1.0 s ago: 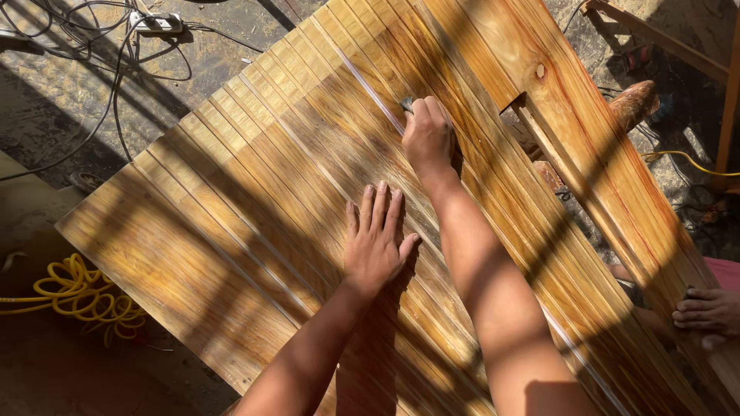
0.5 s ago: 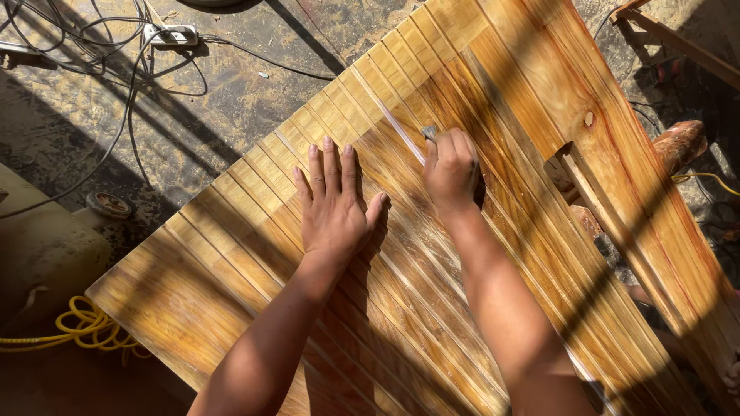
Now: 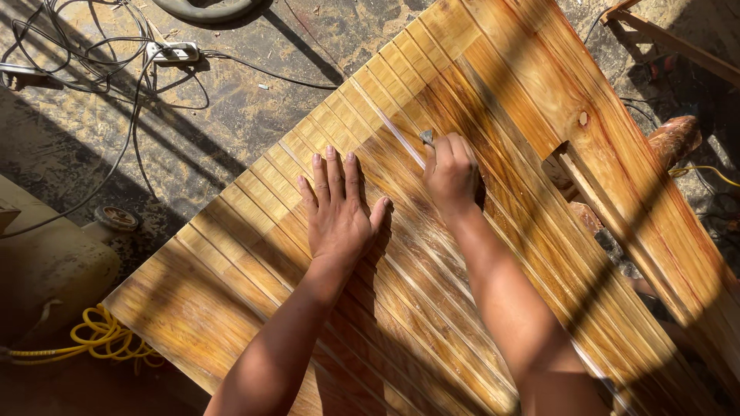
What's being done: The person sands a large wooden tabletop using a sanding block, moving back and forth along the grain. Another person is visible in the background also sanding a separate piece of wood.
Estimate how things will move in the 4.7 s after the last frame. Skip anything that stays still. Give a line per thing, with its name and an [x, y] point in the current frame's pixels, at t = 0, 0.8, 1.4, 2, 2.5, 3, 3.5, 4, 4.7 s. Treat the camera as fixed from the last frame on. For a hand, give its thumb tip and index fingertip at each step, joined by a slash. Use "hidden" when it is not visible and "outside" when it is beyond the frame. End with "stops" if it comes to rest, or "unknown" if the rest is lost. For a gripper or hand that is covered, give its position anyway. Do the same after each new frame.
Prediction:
small gray sanding tool: [428, 138] [424, 98] [504, 189] [445, 104] [562, 259] [619, 332] [642, 345] [629, 329] [695, 415]
left hand: [386, 198]/[348, 157] [391, 199]/[354, 155] [396, 198]/[356, 153] [406, 200]/[367, 155] [423, 217]/[383, 171] [519, 292]/[481, 255] [545, 301]/[508, 260] [548, 299]/[515, 258] [542, 303]/[514, 267]
right hand: [430, 144]/[432, 146] [426, 113]/[434, 114] [507, 190]/[508, 194] [455, 117]/[454, 122] [570, 256]/[568, 258] [626, 343]/[625, 345] [647, 350]/[647, 355] [634, 335]/[635, 339] [695, 412]/outside

